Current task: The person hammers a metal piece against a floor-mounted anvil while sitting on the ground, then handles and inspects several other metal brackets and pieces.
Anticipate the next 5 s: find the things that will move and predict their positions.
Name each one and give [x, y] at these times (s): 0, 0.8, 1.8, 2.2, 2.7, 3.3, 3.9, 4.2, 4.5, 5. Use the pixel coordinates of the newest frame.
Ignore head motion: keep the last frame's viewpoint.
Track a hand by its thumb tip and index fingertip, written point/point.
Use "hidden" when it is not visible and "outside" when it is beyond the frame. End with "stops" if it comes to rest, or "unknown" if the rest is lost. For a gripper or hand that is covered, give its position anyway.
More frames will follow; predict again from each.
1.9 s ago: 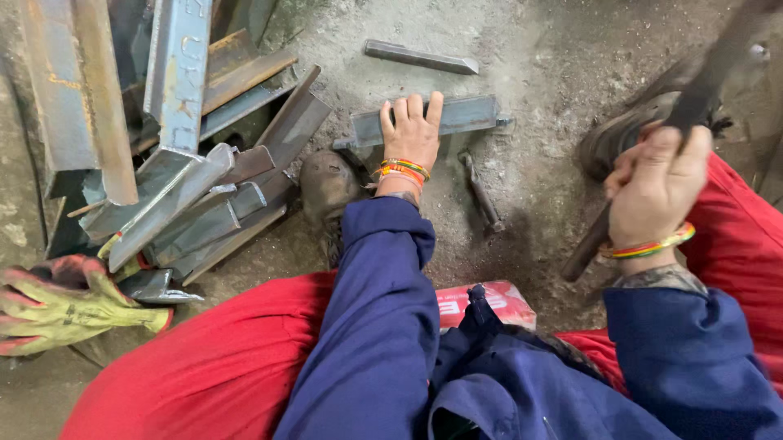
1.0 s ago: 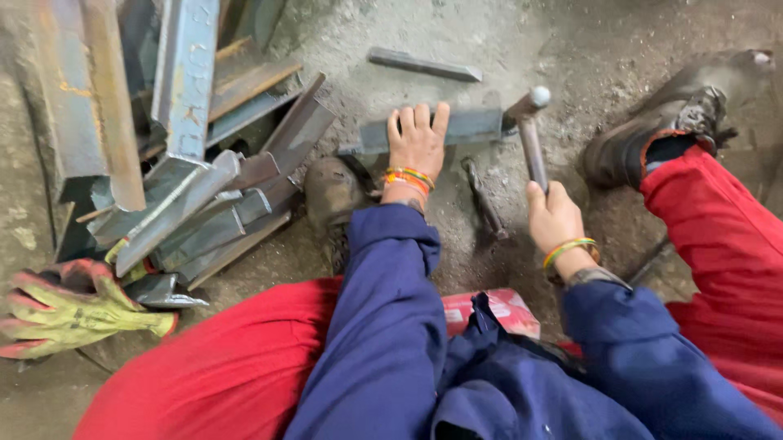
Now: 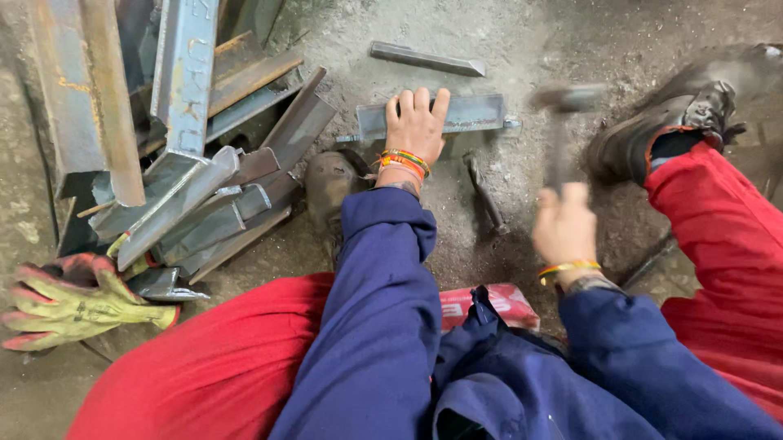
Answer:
metal ball-peen hammer: [559, 153] [641, 107] [551, 150] [673, 169] [712, 186] [730, 191] [697, 178] [591, 121] [592, 149] [707, 173]
right hand: [576, 201]/[579, 195] [614, 158]/[607, 171] [549, 193]/[558, 202] [603, 187]/[622, 170] [684, 186]/[690, 163] [608, 190]/[607, 191] [634, 180]/[631, 182] [586, 163]/[587, 181] [556, 198]/[570, 204] [654, 173]/[648, 174]

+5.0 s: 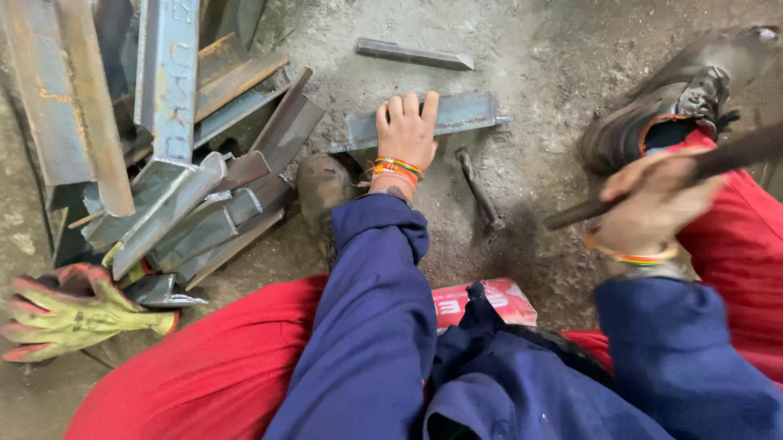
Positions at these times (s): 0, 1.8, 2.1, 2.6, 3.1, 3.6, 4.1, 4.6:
metal ball-peen hammer: [712, 163] [545, 174] [717, 176] [671, 137] [590, 142] [546, 173] [548, 169] [582, 184]
short blue-grey angle iron: [420, 121] [439, 123] [445, 117] [466, 120] [484, 120] [472, 118] [475, 108] [471, 115]
right hand: [655, 164]/[650, 164] [569, 201]/[569, 211] [691, 191]/[665, 196] [654, 172]/[627, 185] [589, 178]/[577, 198] [551, 202]/[551, 218] [548, 199]/[549, 216] [581, 210]/[580, 216]

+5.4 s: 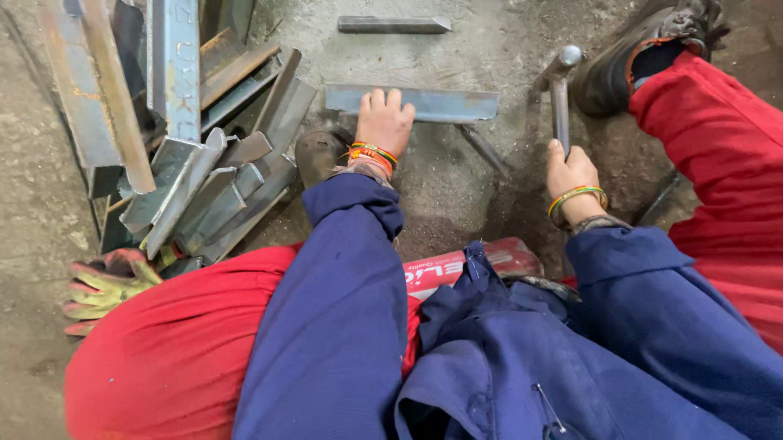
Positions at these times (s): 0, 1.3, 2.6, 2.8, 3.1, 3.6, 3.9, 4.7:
metal ball-peen hammer: [560, 112] [541, 110] [557, 107] [555, 104] [554, 102] [538, 107] [530, 112] [562, 106]
short blue-grey angle iron: [411, 104] [518, 223] stops
dark round steel chisel: [486, 150] [486, 150] [442, 77] [449, 117] [390, 110] [378, 75] [417, 119] [445, 114]
left hand: [407, 114]/[405, 111] [449, 159]/[447, 135] [452, 113]/[455, 87] [446, 124]/[443, 99] [402, 98]/[385, 91] [340, 84]/[330, 92] [423, 106]/[400, 96] [457, 99]/[435, 95]
right hand: [556, 143]/[565, 162] [536, 138]/[555, 144] [546, 136]/[549, 156] [545, 137]/[548, 155] [542, 133]/[547, 151] [529, 139]/[543, 147] [526, 144]/[542, 150] [551, 128]/[550, 142]

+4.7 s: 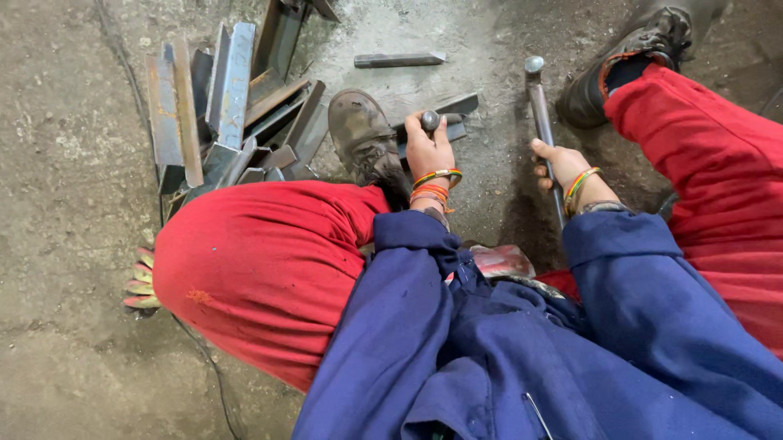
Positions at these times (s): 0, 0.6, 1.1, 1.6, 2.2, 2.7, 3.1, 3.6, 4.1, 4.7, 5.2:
metal ball-peen hammer: [542, 122] [551, 98] [522, 95] [497, 123] [495, 131] [510, 121] [585, 84] [661, 89] [613, 58] [566, 89] [600, 86]
dark round steel chisel: [429, 123] [450, 109] [449, 98] [452, 99] [457, 101] [466, 104] [449, 101] [458, 101] [465, 109] [454, 108] [457, 110]
left hand: [441, 114]/[425, 113] [460, 105]/[444, 97] [458, 98]/[446, 91] [464, 99]/[452, 94] [472, 100]/[459, 93] [474, 105]/[461, 97] [462, 101]/[448, 97] [469, 106]/[458, 95] [472, 115]/[464, 99] [465, 111]/[455, 98] [467, 112]/[457, 96]
right hand: [535, 142]/[536, 154] [539, 125]/[542, 143] [517, 128]/[526, 141] [505, 154]/[525, 155] [497, 160]/[517, 165] [501, 150]/[526, 155] [570, 121]/[563, 139] [610, 134]/[598, 136] [590, 101]/[582, 112] [551, 136]/[548, 147] [569, 138]/[563, 142]

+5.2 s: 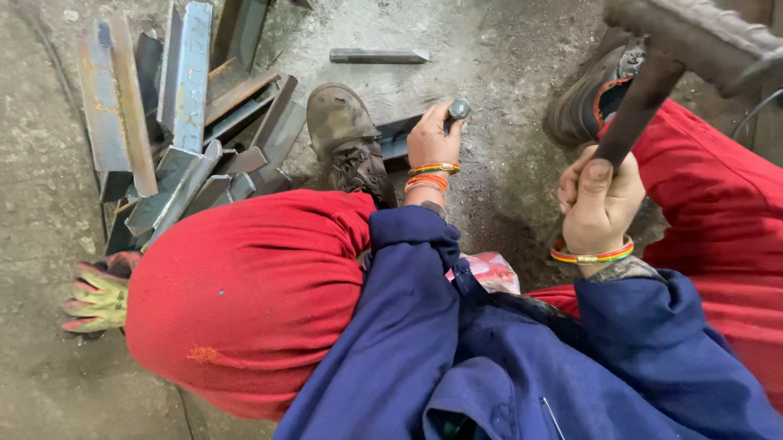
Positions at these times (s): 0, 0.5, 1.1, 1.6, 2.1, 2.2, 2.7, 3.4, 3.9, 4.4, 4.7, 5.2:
metal ball-peen hammer: [636, 112] [523, 129] [577, 110] [563, 126] [623, 94] [707, 91] [603, 76] [627, 69] [596, 132] [699, 111] [530, 116] [645, 85]
dark round steel chisel: [454, 116] [453, 109] [472, 119] [435, 111] [452, 108] [453, 112] [450, 108] [444, 114] [450, 114] [447, 113] [433, 113] [452, 117]
left hand: [464, 119]/[454, 102] [464, 115]/[454, 96] [472, 116]/[465, 104] [453, 113]/[442, 101] [463, 113]/[450, 99] [462, 114]/[451, 99] [458, 113]/[446, 99] [458, 115]/[447, 105] [462, 119]/[451, 106] [460, 118]/[448, 108] [454, 117]/[438, 105] [464, 122]/[454, 105]
right hand: [602, 168]/[585, 167] [523, 160]/[537, 172] [561, 152]/[566, 172] [556, 161]/[561, 176] [609, 140]/[593, 156] [653, 143]/[625, 148] [599, 121]/[583, 147] [610, 120]/[595, 136] [547, 168]/[560, 159] [625, 137]/[604, 140] [532, 150]/[547, 168] [631, 136]/[607, 152]

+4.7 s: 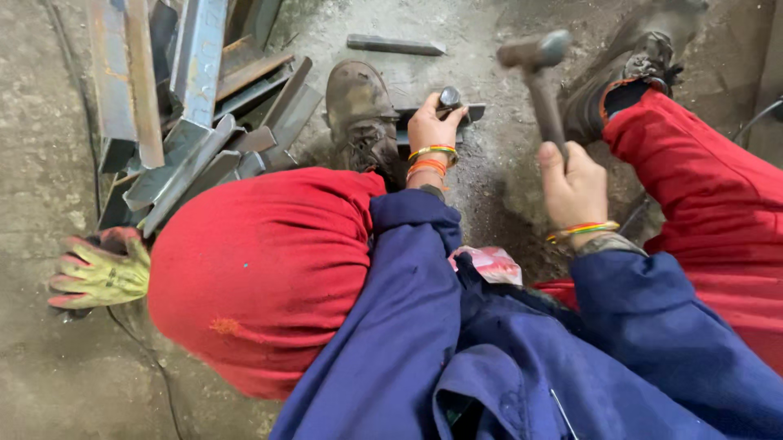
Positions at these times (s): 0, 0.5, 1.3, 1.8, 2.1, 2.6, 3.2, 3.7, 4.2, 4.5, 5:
metal ball-peen hammer: [547, 112] [676, 83] [573, 123] [724, 89] [721, 119] [677, 84] [732, 105] [591, 106] [541, 133] [539, 122] [539, 122]
short blue-grey angle iron: [404, 127] [404, 127] [404, 127] [404, 127] [404, 127] [404, 127] [404, 127] [404, 127] [404, 127] [404, 127] [436, 105]
dark round steel chisel: [445, 105] [465, 111] [470, 110] [469, 109] [469, 111] [471, 112] [477, 112] [460, 112] [434, 124] [498, 118] [534, 142]
left hand: [466, 111]/[451, 98] [477, 116]/[467, 99] [482, 117]/[474, 100] [481, 115]/[469, 103] [480, 119]/[469, 104] [484, 120]/[474, 104] [487, 117]/[478, 102] [475, 117]/[464, 105] [413, 96]/[412, 98] [514, 118]/[493, 114] [443, 108]/[442, 110]
right hand: [547, 146]/[559, 166] [659, 131]/[629, 149] [551, 157]/[568, 158] [690, 133]/[655, 141] [691, 158]/[649, 163] [663, 134]/[628, 150] [669, 136]/[623, 141] [578, 143]/[582, 162] [544, 170]/[565, 154] [499, 154]/[510, 129] [529, 141]/[539, 135]

